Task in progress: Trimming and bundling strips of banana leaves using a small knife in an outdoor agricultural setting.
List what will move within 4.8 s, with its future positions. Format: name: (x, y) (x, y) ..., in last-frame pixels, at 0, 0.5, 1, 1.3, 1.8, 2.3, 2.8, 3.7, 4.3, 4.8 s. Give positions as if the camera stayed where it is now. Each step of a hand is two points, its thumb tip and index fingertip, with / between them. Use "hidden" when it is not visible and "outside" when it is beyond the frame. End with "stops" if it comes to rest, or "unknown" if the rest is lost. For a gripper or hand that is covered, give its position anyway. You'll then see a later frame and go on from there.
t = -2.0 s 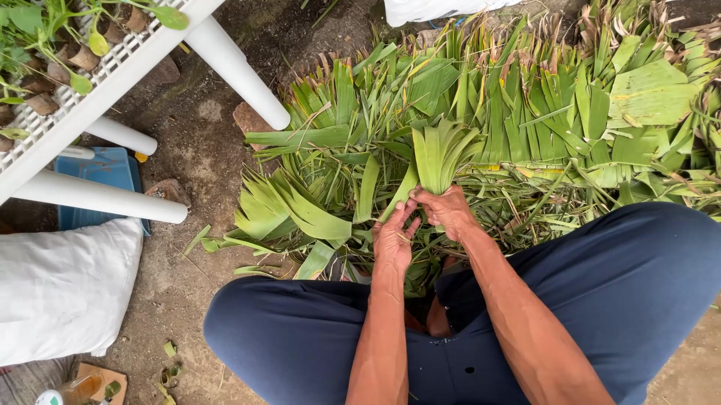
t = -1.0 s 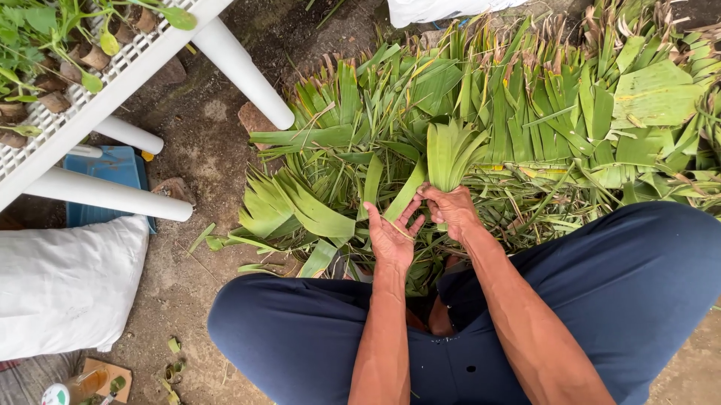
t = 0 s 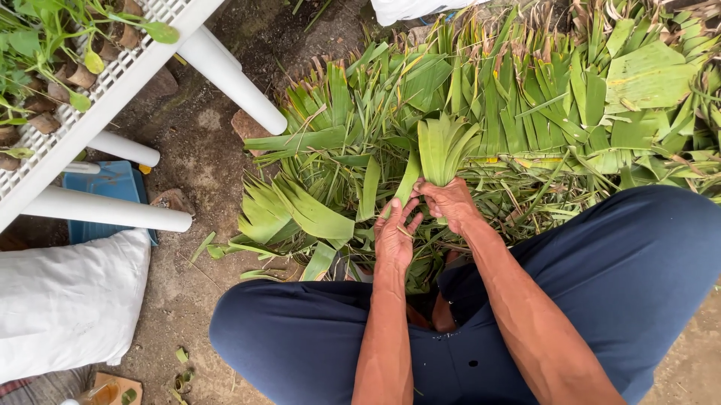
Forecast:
bundle of banana leaf strips: (442, 153) (448, 150) (459, 143) (439, 155) (436, 156) (437, 155) (441, 152) (433, 157) (450, 148) (535, 145)
single banana leaf strip: (407, 180) (402, 182) (417, 179) (404, 186) (400, 183) (401, 184) (407, 182) (400, 194) (406, 181) (376, 174)
left hand: (397, 200)/(399, 194) (400, 202)/(397, 195) (392, 200)/(400, 193) (385, 204)/(391, 199) (398, 204)/(396, 197) (401, 204)/(397, 198) (388, 197)/(402, 197) (405, 198)/(400, 192) (399, 200)/(399, 197) (373, 199)/(381, 196)
right hand: (420, 194)/(421, 189) (420, 181)/(421, 180) (427, 176)/(432, 174) (416, 192)/(418, 192) (415, 199)/(417, 194) (416, 198)/(418, 193) (418, 194)/(421, 189) (414, 196)/(415, 194) (416, 175)/(419, 179) (489, 147)/(498, 150)

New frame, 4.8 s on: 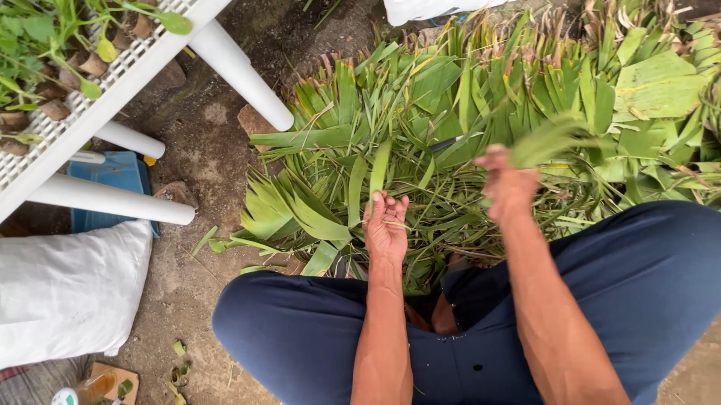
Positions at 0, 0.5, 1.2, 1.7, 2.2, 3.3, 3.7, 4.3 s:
bundle of banana leaf strips: (541, 146) (444, 158) (440, 159) (425, 170) (448, 157) outside (506, 119) (393, 178)
wide split banana leaf piece: (315, 217) (315, 217) (315, 217) (315, 217) (315, 217) outside (331, 154) (329, 161)
single banana leaf strip: (380, 171) (408, 197) (422, 200) hidden hidden hidden hidden hidden
left hand: (376, 195)/(384, 193) (387, 202)/(399, 208) (420, 206)/(417, 209) (422, 208)/(419, 210) (384, 211)/(400, 208) (318, 1)/(300, 17) (337, 195)/(343, 214) (399, 166)/(417, 200)
right hand: (494, 147)/(503, 150) (412, 185)/(419, 196) (420, 191)/(430, 204) (404, 192)/(415, 208) (425, 181)/(421, 194) (462, 12)/(468, 10) (485, 143)/(476, 151) (377, 229)/(382, 237)

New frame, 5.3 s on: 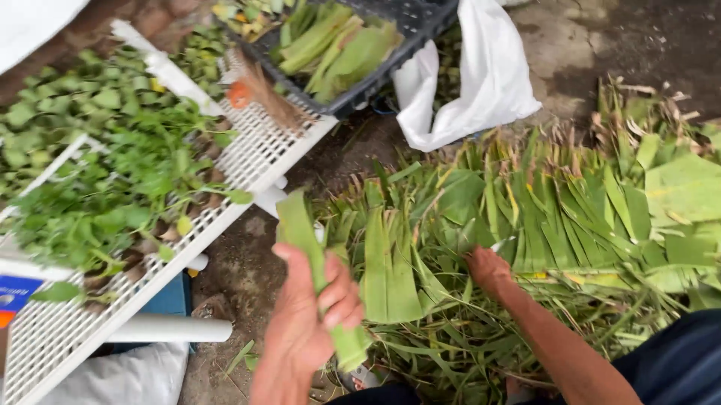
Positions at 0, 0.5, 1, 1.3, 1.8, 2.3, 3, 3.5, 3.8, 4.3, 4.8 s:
bundle of banana leaf strips: (315, 270) (378, 245) (442, 232) (420, 257) (409, 252) (396, 261) (384, 264) (388, 259) (381, 265) (384, 261) (389, 261)
small black-handled knife: (493, 249) (549, 261) (592, 277) (612, 293) (676, 343) (585, 319) (562, 279) (561, 259) (546, 267) (559, 255) (567, 263)
left hand: (279, 250)/(327, 283) (387, 243)/(377, 219) (420, 211)/(431, 208) (428, 237)/(434, 230) (424, 229)/(426, 227) (436, 250)/(429, 232) (428, 253)/(445, 243) (432, 245)/(434, 238) (425, 247)/(445, 236) (443, 249)/(434, 243) (443, 255)/(448, 249)
right hand: (465, 257)/(474, 264) (536, 263)/(548, 235) (584, 276)/(561, 265) (507, 289)/(486, 273) (603, 323)/(589, 266) (505, 286)/(508, 263) (478, 273)/(478, 271) (478, 258)/(500, 227) (472, 260)/(472, 264) (474, 253)/(476, 259) (498, 263)/(513, 269)

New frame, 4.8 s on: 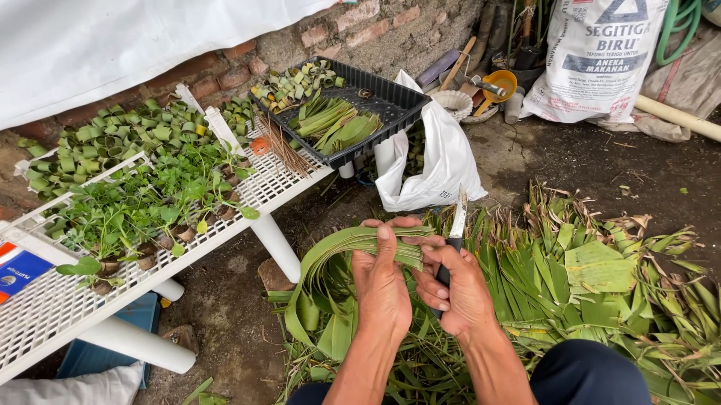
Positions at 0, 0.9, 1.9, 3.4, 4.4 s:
bundle of banana leaf strips: (354, 239) (358, 236) (369, 237) (361, 234) (360, 225)
small black-handled knife: (455, 239) (460, 241) (474, 249) hidden hidden
left hand: (385, 227)/(390, 230) (392, 228)/(384, 225) (374, 234)/(376, 222) (353, 231)/(363, 222) (350, 221)/(362, 213)
right hand: (424, 251)/(432, 254) (434, 248)/(430, 253) (415, 261)/(436, 234) (432, 267)/(423, 261) (432, 216)/(415, 208)

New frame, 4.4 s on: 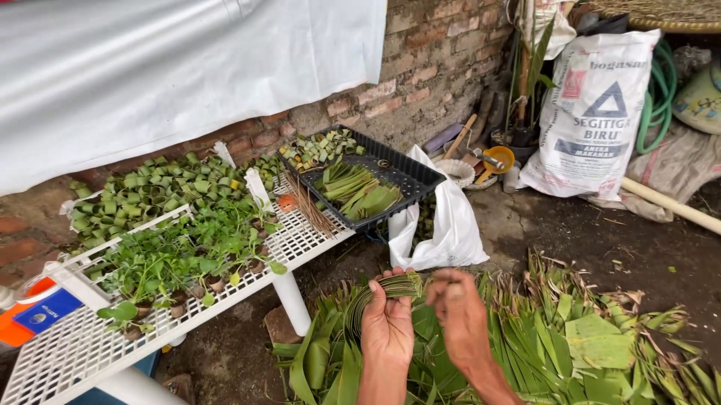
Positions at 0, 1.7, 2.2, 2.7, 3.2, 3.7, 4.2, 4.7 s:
bundle of banana leaf strips: (381, 288) hidden hidden (336, 324) (348, 305) (336, 303) (344, 304) (347, 305)

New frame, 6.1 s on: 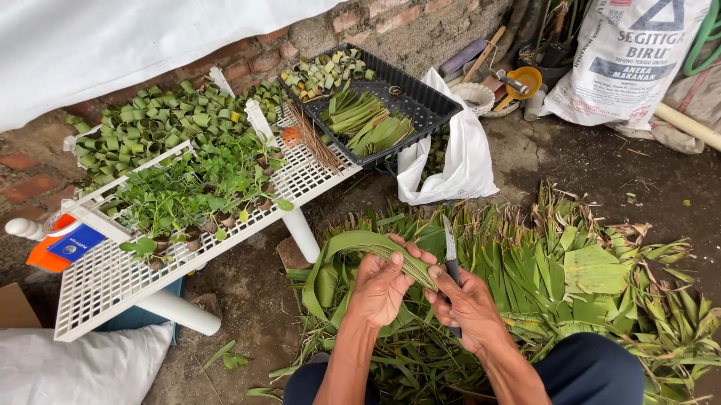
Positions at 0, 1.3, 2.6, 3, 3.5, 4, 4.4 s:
bundle of banana leaf strips: (372, 244) (355, 249) (355, 248) (356, 245) (363, 245) (371, 246) (363, 247)
small black-handled knife: (452, 261) hidden hidden hidden (428, 263) (456, 275) hidden
left hand: (401, 255)/(412, 254) (365, 245)/(367, 236) (363, 244)/(366, 236) (363, 243)/(363, 235) (384, 249)/(387, 241) (381, 246)/(384, 237) (372, 246)/(376, 237)
right hand: (431, 273)/(430, 278) (441, 278)/(430, 279) (399, 271)/(393, 273) (420, 274)/(412, 270) (437, 259)/(418, 289) (468, 271)/(433, 289) (424, 284)/(411, 292)

